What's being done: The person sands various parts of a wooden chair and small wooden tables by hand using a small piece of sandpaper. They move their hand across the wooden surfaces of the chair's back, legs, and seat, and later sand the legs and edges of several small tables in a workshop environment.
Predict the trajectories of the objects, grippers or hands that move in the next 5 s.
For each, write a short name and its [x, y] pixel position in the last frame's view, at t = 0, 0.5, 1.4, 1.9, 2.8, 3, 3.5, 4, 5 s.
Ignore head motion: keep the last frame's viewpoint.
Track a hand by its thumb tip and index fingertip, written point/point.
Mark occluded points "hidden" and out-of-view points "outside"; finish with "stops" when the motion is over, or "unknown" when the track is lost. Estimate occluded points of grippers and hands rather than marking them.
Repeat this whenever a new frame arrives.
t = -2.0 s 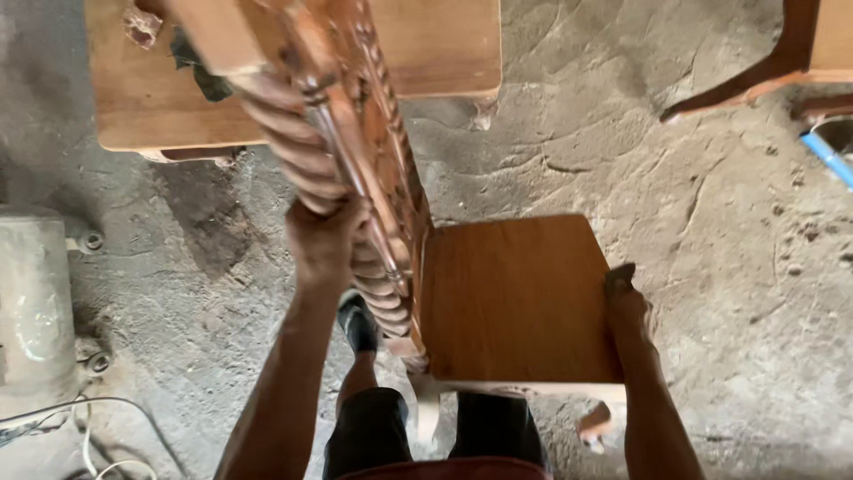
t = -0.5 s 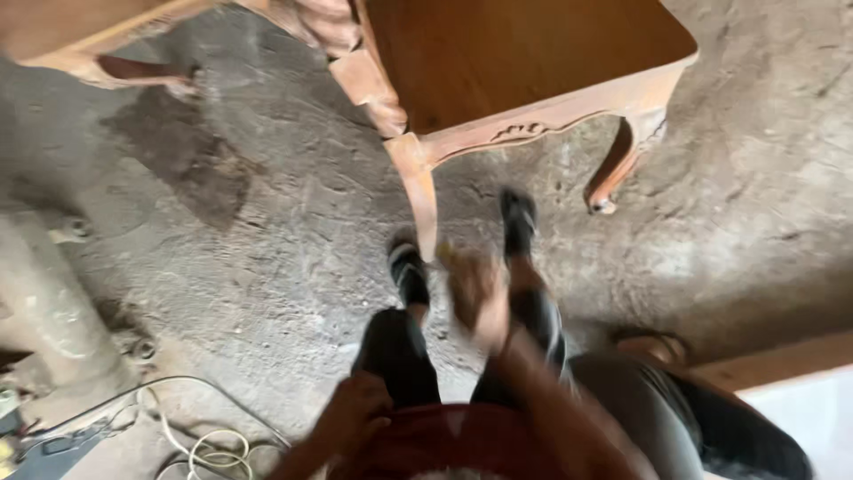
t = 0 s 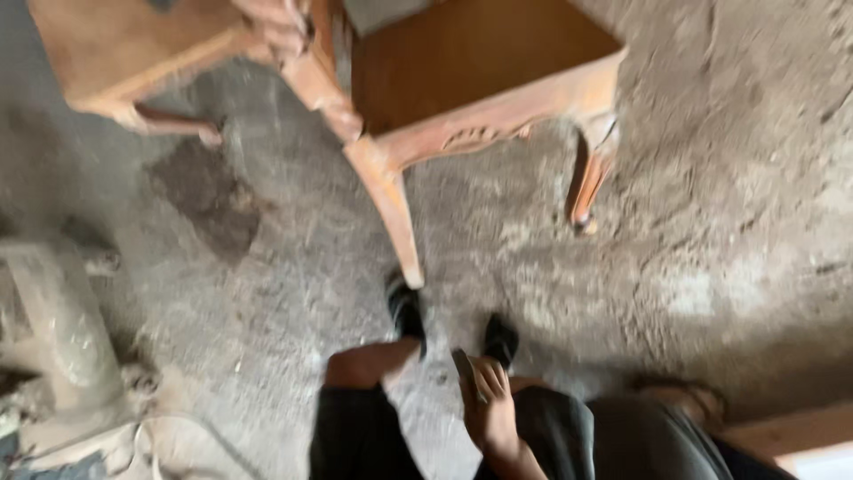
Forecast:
carved wooden chair with twisted back posts: [446, 93] [411, 88] [412, 85] [410, 87] [413, 97] [411, 96] [414, 89] [410, 87] [406, 91]
small piece of sandpaper: [464, 367] [563, 173] [554, 138] [552, 139] [554, 140] [534, 223] [544, 221] [557, 169] [554, 204]
left hand: [386, 403]/[387, 375] [378, 106]/[357, 93] [364, 104]/[350, 114] [358, 100]/[346, 118] [362, 106]/[352, 115] [383, 127]/[354, 100] stops
right hand: [464, 364]/[458, 343] [558, 161]/[567, 151] [535, 152]/[545, 126] [529, 152]/[532, 128] [546, 166]/[545, 142] [531, 231]/[532, 213] [526, 233]/[533, 216] [540, 185]/[547, 165] [541, 203]/[554, 190]

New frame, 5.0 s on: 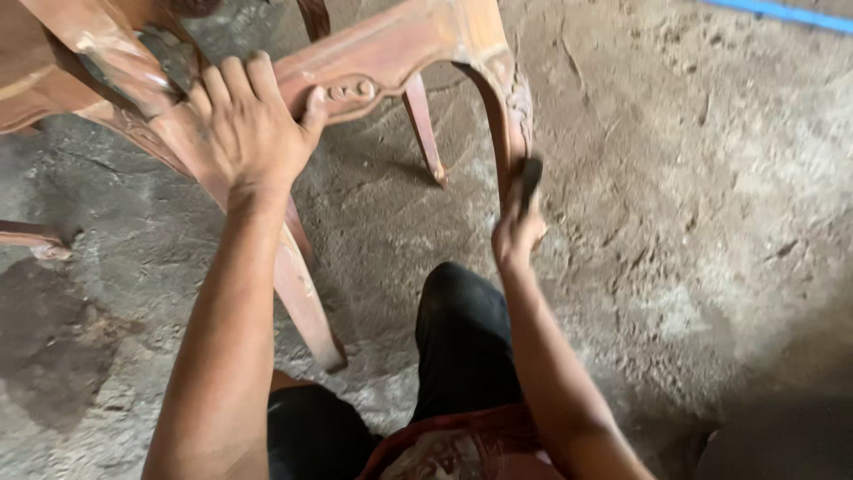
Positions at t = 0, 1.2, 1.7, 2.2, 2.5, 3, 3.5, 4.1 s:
carved wooden chair with twisted back posts: [327, 69] [329, 58] [311, 59] [310, 61] [307, 62] [273, 62] stops
small piece of sandpaper: [530, 180] [514, 73] [493, 34] [508, 66] [493, 55] [457, 46] [460, 44] [462, 41]
left hand: [305, 98]/[252, 69] [315, 74]/[253, 53] [313, 83]/[254, 55] [310, 84]/[251, 61] [308, 81]/[248, 59] [325, 161]/[277, 101] [409, 234]/[366, 175] [413, 230]/[370, 176]
right hand: [518, 181]/[523, 167] [494, 81]/[494, 52] [476, 68]/[481, 33] [483, 62]/[483, 46] [471, 59]/[485, 40] [456, 71]/[482, 20] stops

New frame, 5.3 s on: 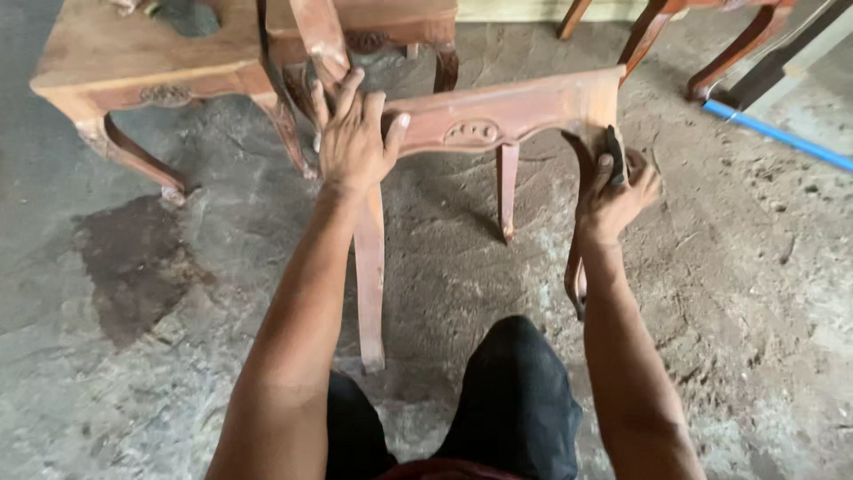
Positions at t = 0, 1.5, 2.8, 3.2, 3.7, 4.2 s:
small piece of sandpaper: [614, 155] [586, 137] [614, 161] [617, 148] [610, 139] [616, 129]
left hand: [402, 117]/[378, 105] [424, 169]/[384, 97] [414, 157]/[386, 97] stops
right hand: [608, 150]/[614, 149] [583, 151]/[590, 130] [597, 169]/[603, 146] [602, 154]/[608, 134] [599, 131]/[610, 117] [580, 138]/[588, 132]

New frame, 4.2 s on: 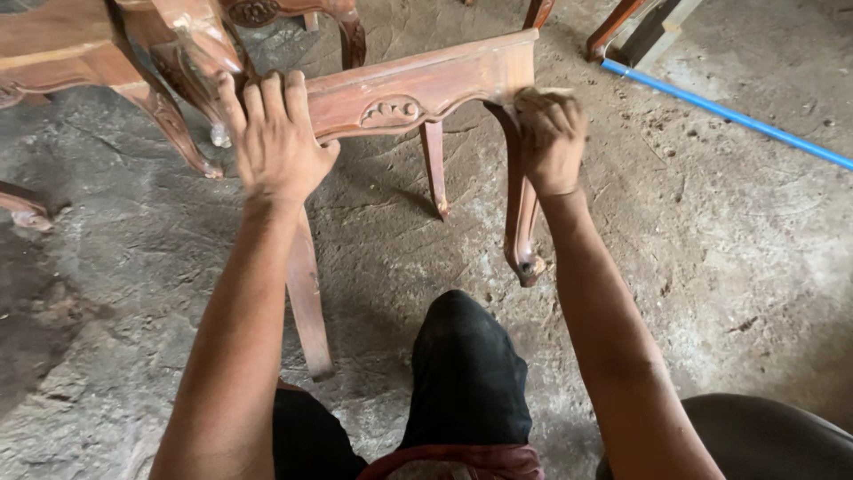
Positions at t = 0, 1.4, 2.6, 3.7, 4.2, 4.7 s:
carved wooden chair with twisted back posts: [360, 93] [355, 102] [362, 123] [344, 127] hidden hidden
small piece of sandpaper: [544, 101] [530, 264] [546, 256] [540, 274] [501, 211] [398, 262]
left hand: [330, 142]/[288, 79] [322, 154]/[274, 87] [315, 158]/[278, 95] [306, 152]/[270, 94] unknown
right hand: [509, 112]/[516, 105] [544, 245]/[534, 247] [537, 245]/[537, 246] [532, 289]/[537, 270] [531, 231]/[511, 226] [393, 252]/[395, 266]

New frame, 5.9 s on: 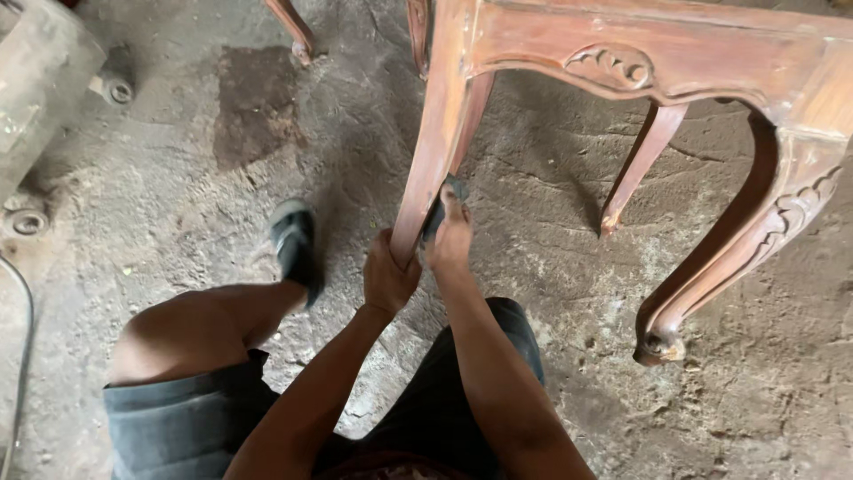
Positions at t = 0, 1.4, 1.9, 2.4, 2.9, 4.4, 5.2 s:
carved wooden chair with twisted back posts: [560, 40] [520, 47] [492, 12] [492, 12] [531, 23] outside outside
small piece of sandpaper: [444, 207] [296, 391] [396, 380] [371, 95] [425, 100] [376, 168] hidden
left hand: [413, 258]/[391, 230] [437, 271]/[409, 214] [422, 297]/[386, 221] [371, 123]/[391, 145] [435, 114]/[431, 78] [387, 210]/[378, 204] outside
right hand: [451, 191]/[442, 189] [321, 379]/[326, 378] [394, 377]/[427, 391] [466, 70]/[498, 58] outside [479, 94]/[520, 20] [505, 61]/[523, 23]

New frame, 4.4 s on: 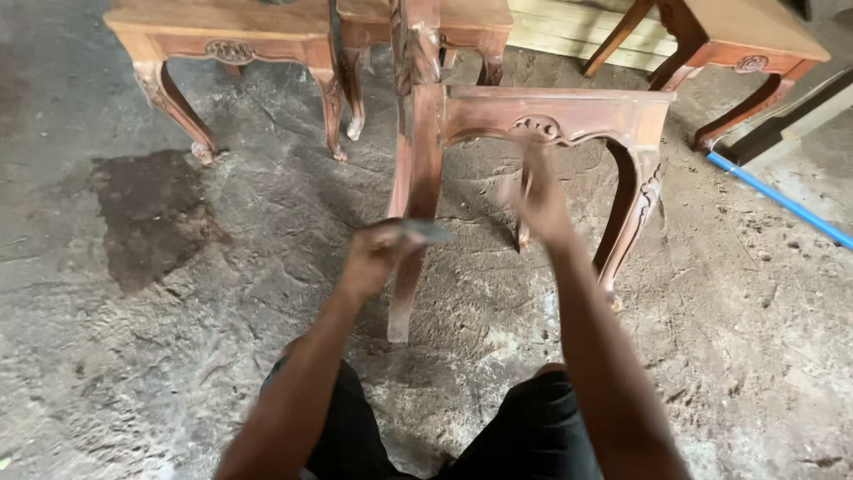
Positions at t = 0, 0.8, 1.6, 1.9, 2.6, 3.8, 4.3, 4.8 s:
carved wooden chair with twisted back posts: [500, 109] [510, 101] [514, 99] [526, 100] [521, 99] [517, 101] [515, 94] [513, 92]
small piece of sandpaper: [421, 232] hidden [634, 290] [624, 283] [625, 281] [615, 280] [606, 264] [636, 169]
left hand: [438, 260]/[428, 258] [479, 104]/[478, 82] [493, 145]/[470, 78] [493, 138]/[474, 69] [485, 134]/[477, 71] [478, 134]/[473, 65] [486, 135]/[471, 64] [482, 138]/[465, 65]
right hand: [498, 174]/[505, 127] [482, 145]/[486, 120] [626, 294]/[629, 281] [611, 294]/[619, 278] [613, 279]/[615, 275] [605, 279]/[611, 267] [598, 256]/[604, 244] [622, 168]/[643, 145]

